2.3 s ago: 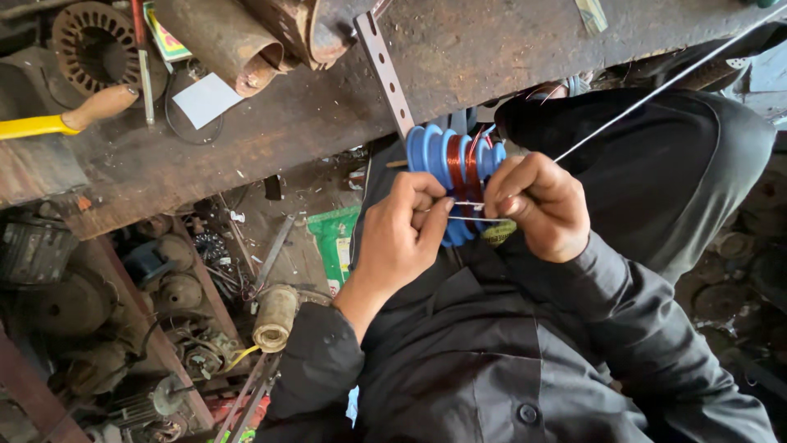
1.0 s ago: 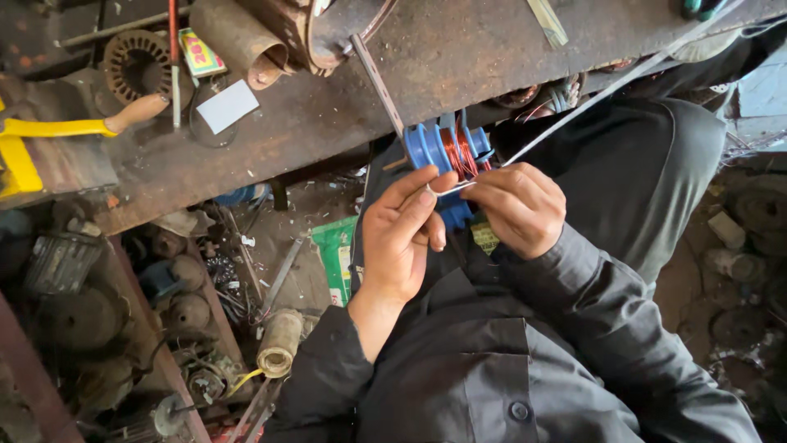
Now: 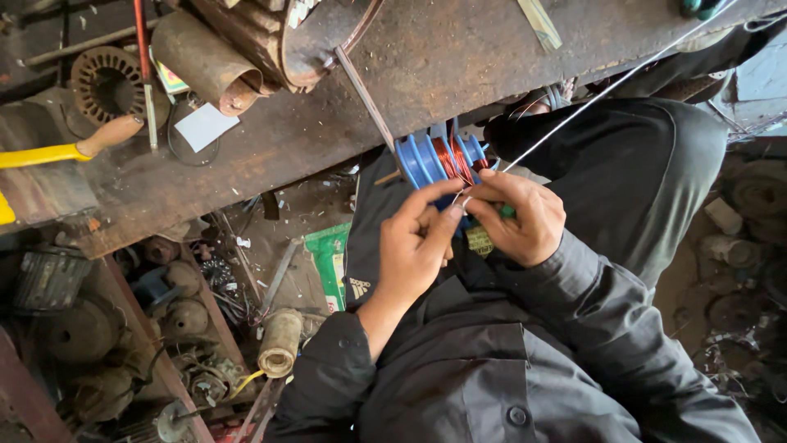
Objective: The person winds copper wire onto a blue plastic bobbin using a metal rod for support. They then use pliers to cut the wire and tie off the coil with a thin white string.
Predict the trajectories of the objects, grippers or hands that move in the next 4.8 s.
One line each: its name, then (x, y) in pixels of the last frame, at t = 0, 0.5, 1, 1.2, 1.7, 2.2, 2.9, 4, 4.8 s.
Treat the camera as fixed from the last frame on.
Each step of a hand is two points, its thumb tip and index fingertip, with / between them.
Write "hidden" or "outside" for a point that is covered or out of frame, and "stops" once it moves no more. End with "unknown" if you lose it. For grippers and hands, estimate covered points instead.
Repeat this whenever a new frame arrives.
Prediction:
thin white string: (559, 124) (565, 126) (559, 146) (569, 148) (560, 164) (552, 153) (548, 152) (536, 152) (547, 162)
left hand: (458, 210)/(460, 189) (469, 213)/(469, 192) (461, 212)/(462, 202) (465, 217)/(465, 210) (450, 213)/(453, 186) (449, 210)/(452, 175) (433, 191)/(416, 192) (454, 227)/(467, 197) (461, 235)/(445, 190)
right hand: (466, 195)/(488, 171) (477, 193)/(492, 164) (516, 199)/(515, 189) (544, 179)/(551, 173) (539, 193)/(535, 186) (521, 220)/(480, 202) (482, 221)/(488, 211) (474, 234)/(470, 226) (473, 207)/(469, 202)

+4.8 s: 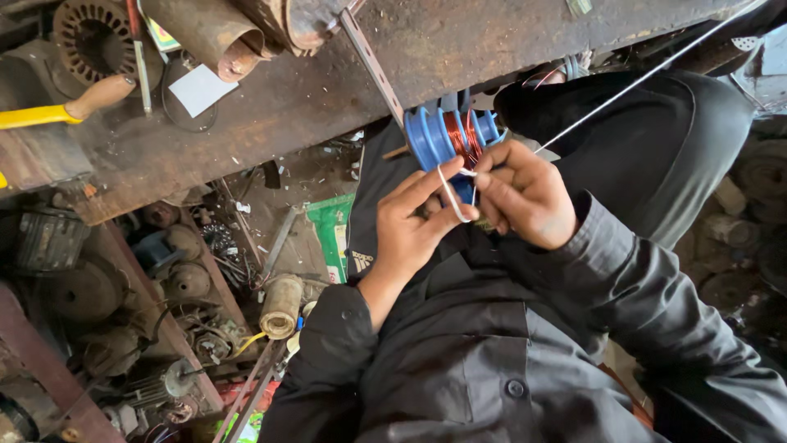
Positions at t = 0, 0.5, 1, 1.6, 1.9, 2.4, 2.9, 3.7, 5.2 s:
blue bobbin with copper coil on metal bar: (451, 145) (451, 156) (449, 160) (469, 144) (468, 147) (489, 181) (481, 168) (478, 152) (475, 156)
thin white string: (566, 132) (567, 136) (585, 171) (648, 119) (644, 36) (584, 106) (558, 111) (543, 96) (537, 98)
green-handled pliers: hidden hidden hidden hidden hidden hidden (746, 106) (529, 170) (522, 161)
left hand: (471, 211)/(455, 162) (443, 195)/(434, 196) (447, 210)/(444, 208) (480, 197)/(470, 192) (491, 191)/(489, 182) (501, 175)/(490, 161) (501, 152)/(487, 144) (497, 146)/(484, 136) (490, 140)/(478, 141)
right hand: (484, 181)/(481, 176) (598, 125)/(590, 122) (703, 106)/(696, 88) (722, 72)/(687, 66) (758, 41)/(755, 14) (634, 139)/(632, 125) (678, 124)/(666, 119) (562, 197)/(544, 166) (550, 175)/(537, 120)

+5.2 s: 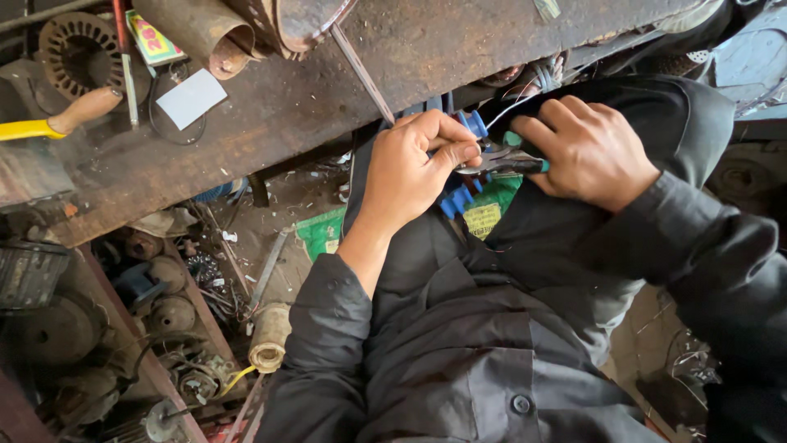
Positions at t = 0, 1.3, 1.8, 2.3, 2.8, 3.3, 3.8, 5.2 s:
blue bobbin with copper coil on metal bar: (462, 160) (452, 177) (447, 175) (447, 171) (430, 169) (595, 203) hidden outside
thin white string: (516, 103) (540, 112) (501, 105) (645, 25) outside stops
green-handled pliers: (507, 161) hidden outside stops
left hand: (476, 144)/(465, 145) (430, 128)/(423, 113) (420, 133)/(405, 105) (389, 135)/(381, 108) (364, 149)/(348, 131) (579, 142)/outside unknown

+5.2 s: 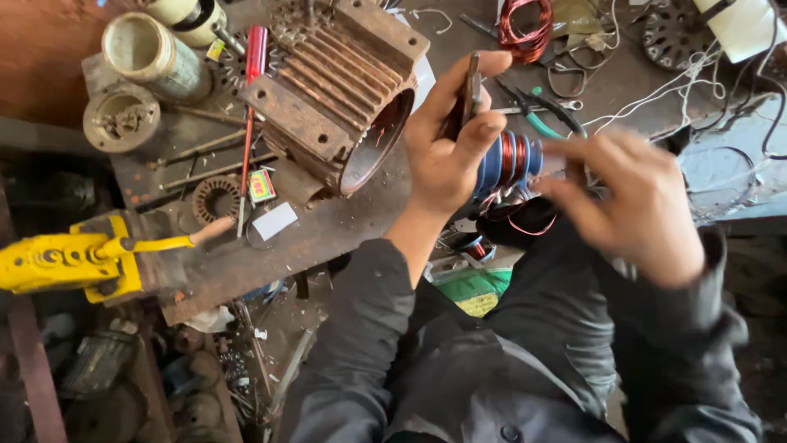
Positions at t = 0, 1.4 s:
blue bobbin with copper coil on metal bar: (504, 164) (507, 139)
left hand: (501, 120)/(490, 67) (461, 43)/(468, 50)
right hand: (544, 190)/(549, 162) (529, 151)/(515, 152)

